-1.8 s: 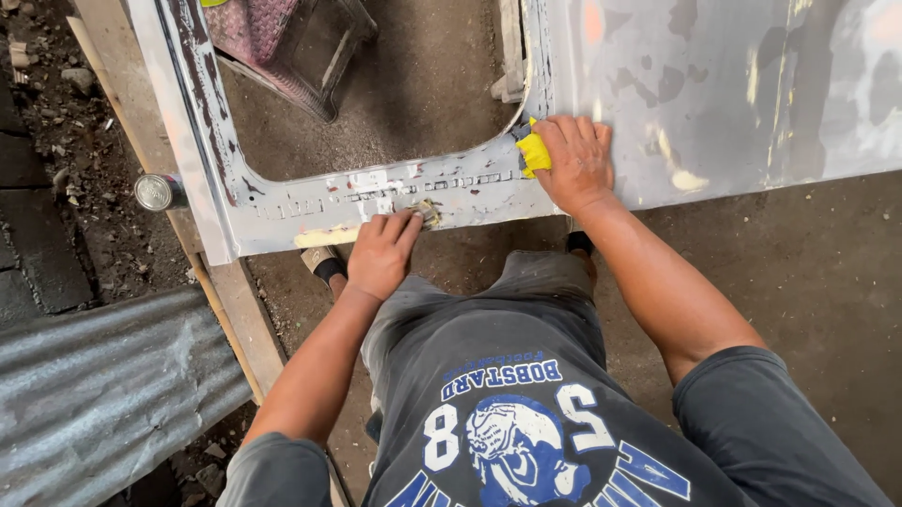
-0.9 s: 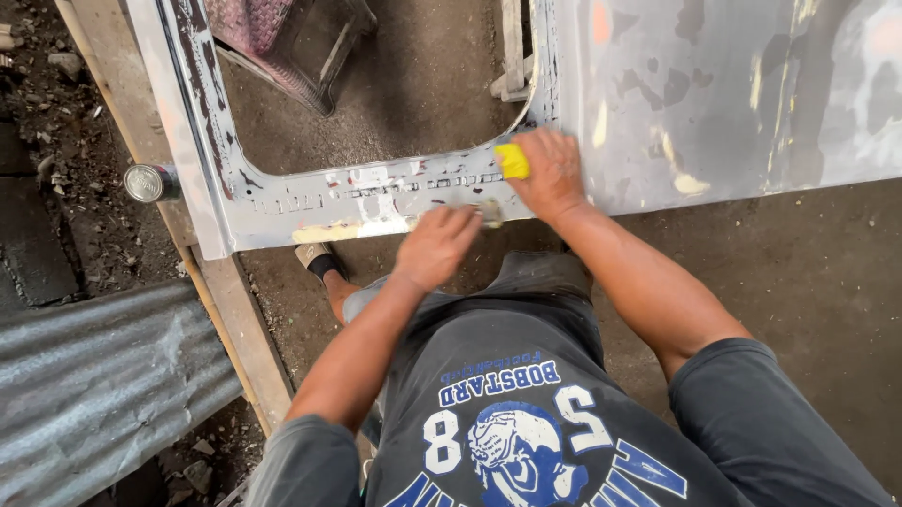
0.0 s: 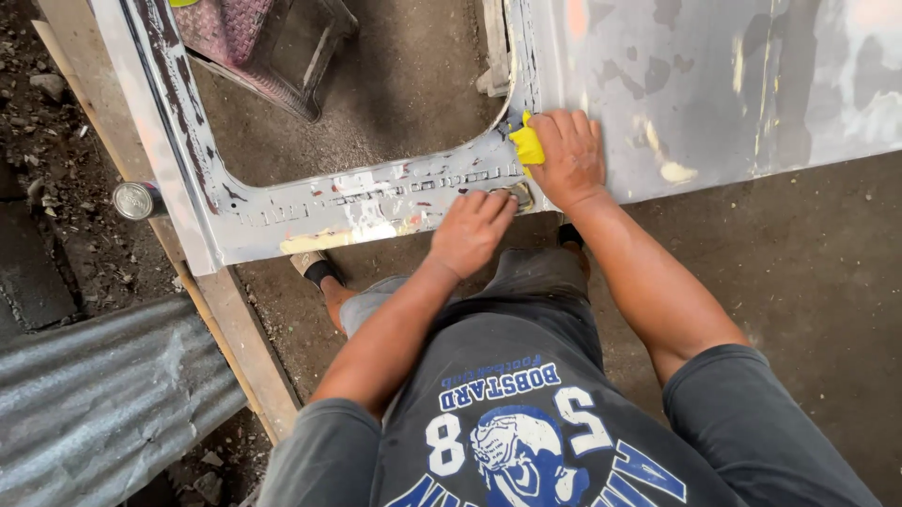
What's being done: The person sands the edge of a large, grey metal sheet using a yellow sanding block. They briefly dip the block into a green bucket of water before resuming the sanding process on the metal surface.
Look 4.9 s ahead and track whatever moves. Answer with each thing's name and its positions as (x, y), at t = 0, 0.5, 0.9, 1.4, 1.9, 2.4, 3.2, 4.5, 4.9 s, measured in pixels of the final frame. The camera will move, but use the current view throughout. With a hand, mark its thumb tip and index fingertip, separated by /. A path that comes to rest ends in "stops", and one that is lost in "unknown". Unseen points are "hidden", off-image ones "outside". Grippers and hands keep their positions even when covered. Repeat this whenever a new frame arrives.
small sandpaper-wrapped sanding block: (516, 197) (519, 186) (456, 209) (426, 205) (442, 209) (413, 192) (483, 183) (382, 205) (412, 199)
yellow and grey cloth: (527, 142) (528, 141) (535, 145) (512, 153) (515, 160) (503, 145) (498, 150) (491, 155) (492, 154)
left hand: (496, 227)/(511, 199) (500, 216)/(514, 189) (434, 239)/(450, 207) (424, 244)/(439, 204) (436, 232)/(446, 207) (433, 229)/(430, 197) (519, 246)/(504, 191) (440, 237)/(398, 195) (465, 248)/(435, 194)
right hand: (529, 155)/(530, 123) (531, 158)/(530, 119) (528, 156)/(531, 123) (521, 169)/(508, 134) (511, 163)/(512, 137) (517, 170)/(502, 125) (510, 169)/(494, 128) (513, 172)/(485, 137) (512, 171)/(486, 135)

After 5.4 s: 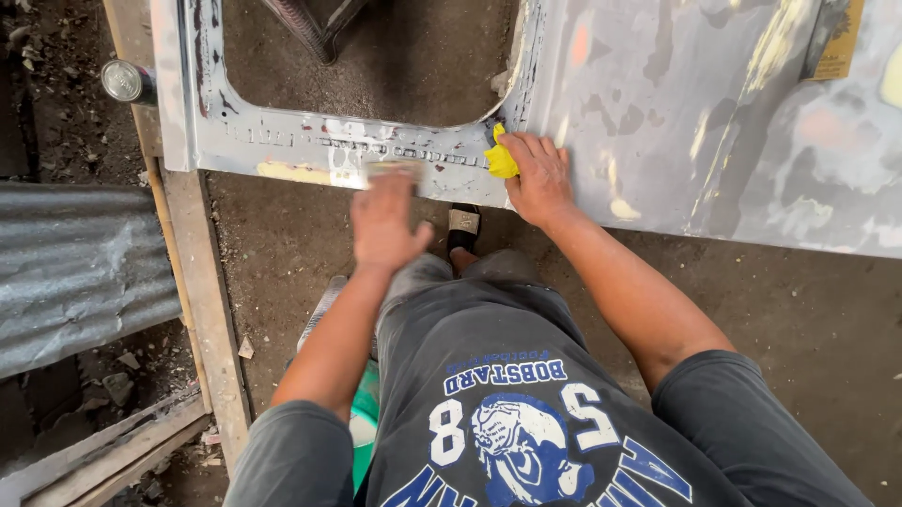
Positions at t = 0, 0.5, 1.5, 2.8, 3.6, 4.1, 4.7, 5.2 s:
small sandpaper-wrapped sanding block: (392, 172) (402, 166) (406, 168) (377, 184) (509, 257) (584, 485) outside outside
yellow and grey cloth: (502, 156) (503, 155) (500, 153) (428, 200) (539, 238) (576, 450) outside outside
left hand: (425, 228)/(405, 171) (431, 219)/(416, 172) (424, 227)/(419, 173) (368, 207)/(380, 184) (522, 273)/(500, 257) (600, 481)/(570, 490) outside outside
right hand: (516, 177)/(502, 138) (516, 177)/(503, 136) (504, 178)/(503, 135) (436, 213)/(440, 183) (564, 246)/(525, 221) (608, 452)/(563, 465) outside outside

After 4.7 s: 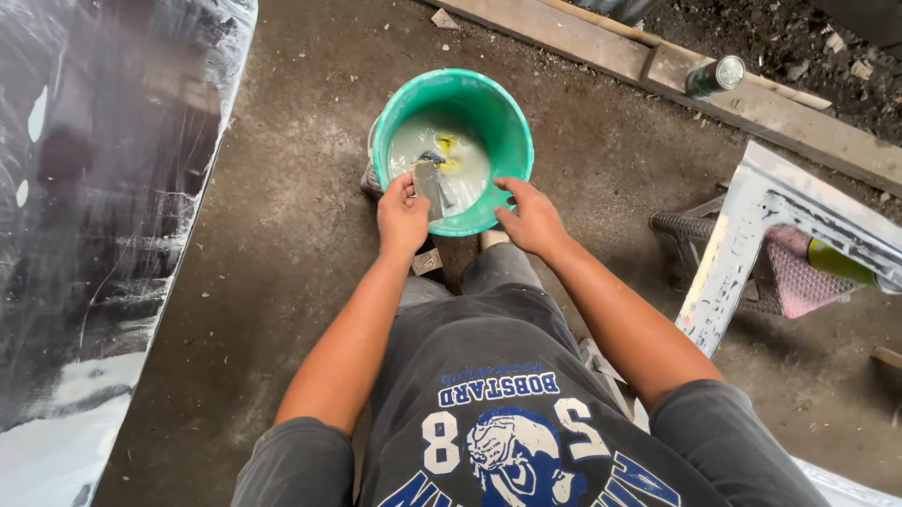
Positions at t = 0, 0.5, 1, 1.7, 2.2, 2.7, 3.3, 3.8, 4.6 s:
small sandpaper-wrapped sanding block: (427, 189) (407, 167) (407, 158) (424, 197) (398, 179) (403, 171) (406, 175) (398, 187) (455, 174)
yellow and grey cloth: (441, 152) (435, 132) (436, 143) (439, 160) (430, 147) (454, 152) (429, 162) (455, 137) (474, 151)
left hand: (423, 199)/(418, 173) (403, 181)/(395, 152) (404, 174)/(391, 142) (442, 187)/(439, 180) (400, 193)/(381, 168) (413, 182)/(399, 160) (409, 188)/(400, 168) (397, 198)/(388, 173) (474, 168)/(468, 157)
right hand: (499, 209)/(500, 179) (442, 175)/(446, 149) (467, 167)/(469, 155) (446, 152)/(459, 163) (444, 158)/(451, 151) (487, 130)/(487, 135) (424, 147)/(426, 149) (454, 160)/(462, 141) (472, 159)/(488, 126)

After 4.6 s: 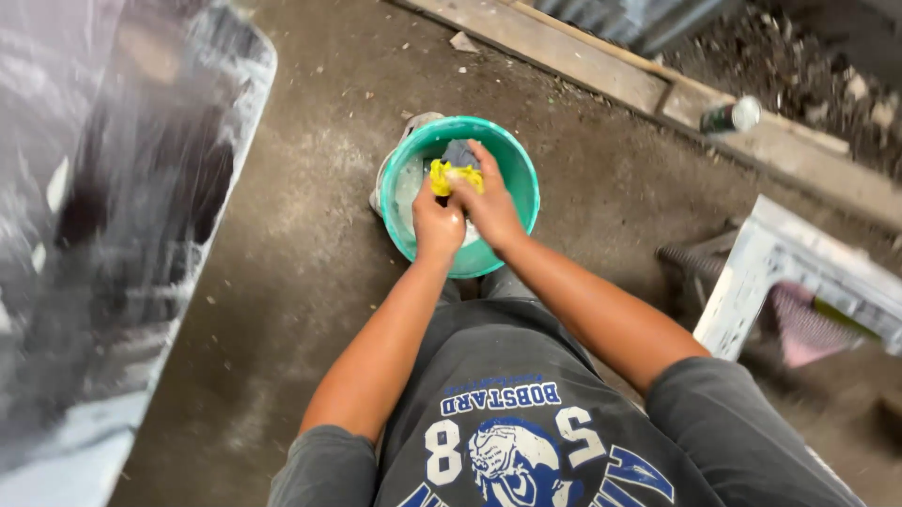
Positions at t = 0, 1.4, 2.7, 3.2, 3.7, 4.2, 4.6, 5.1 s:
small sandpaper-wrapped sanding block: (441, 194) outside outside outside outside outside outside outside
yellow and grey cloth: (457, 169) outside outside outside outside outside outside outside
left hand: (459, 188)/(453, 176) outside outside outside outside outside outside outside
right hand: (456, 178)/(470, 145) outside outside outside outside outside outside outside

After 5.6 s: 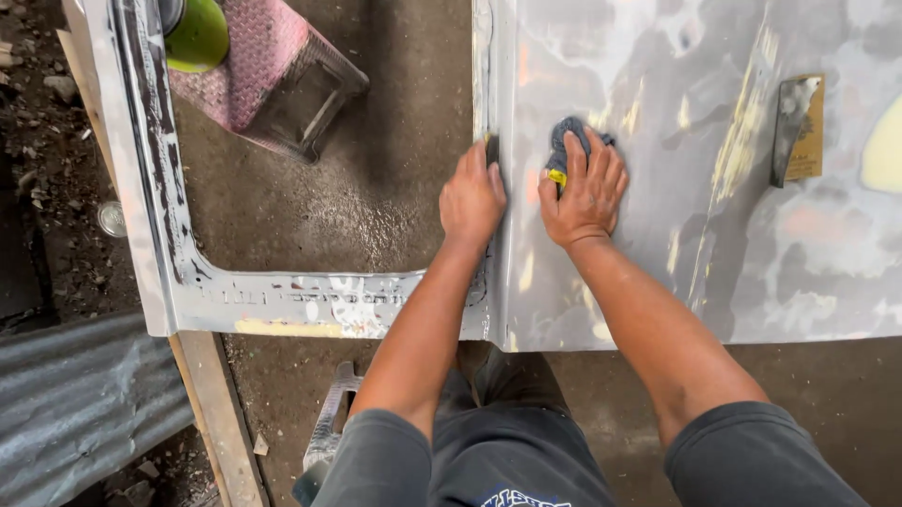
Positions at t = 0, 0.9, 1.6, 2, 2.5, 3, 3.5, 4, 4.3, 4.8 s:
small sandpaper-wrapped sanding block: (490, 152) (490, 203) (495, 132) (491, 195) (492, 209) (493, 191) (488, 174) (491, 146) (491, 138) (489, 261)
yellow and grey cloth: (569, 149) (553, 148) stops
left hand: (495, 168)/(482, 140) (494, 215)/(484, 187) (499, 152)/(488, 127) (496, 209)/(486, 182) (497, 223)/(488, 195) (497, 204)/(486, 177) (493, 189)/(481, 162) (498, 163)/(487, 134) (498, 152)/(486, 127) (495, 270)/(487, 245)
right hand: (547, 174)/(571, 132) (538, 179)/(548, 138) stops

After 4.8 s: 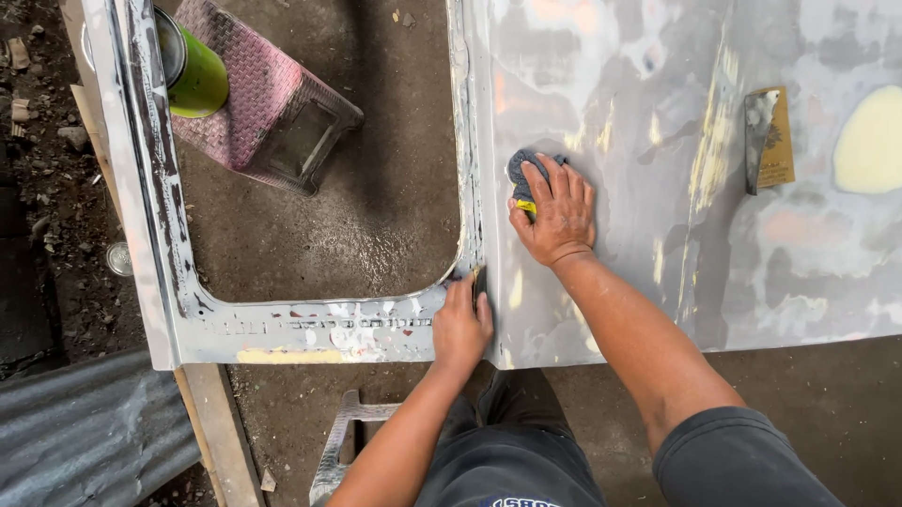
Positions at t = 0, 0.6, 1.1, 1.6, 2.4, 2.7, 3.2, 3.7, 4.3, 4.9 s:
small sandpaper-wrapped sanding block: (478, 283) (477, 305) (476, 302) (476, 285) (474, 338) (473, 272) (467, 266) (456, 291) stops
yellow and grey cloth: (528, 176) (527, 179) (525, 179) (527, 180) (524, 179) (524, 176) (523, 177) (523, 177) (525, 178) (501, 265)
left hand: (483, 292)/(474, 267) (480, 315)/(470, 292) (481, 315)/(472, 291) (479, 295)/(471, 275) (478, 351)/(466, 329) (476, 287)/(463, 267) (467, 279)/(454, 258) (446, 303)/(447, 286) (458, 295)/(439, 275) (449, 298)/(438, 283)
right hand: (516, 204)/(526, 162) (515, 206)/(525, 164) (515, 206)/(525, 166) (515, 206)/(525, 165) (513, 205)/(524, 164) (513, 205)/(523, 164) (511, 204)/(521, 163) (512, 203)/(521, 163) (508, 212)/(520, 171) (490, 298)/(495, 255)

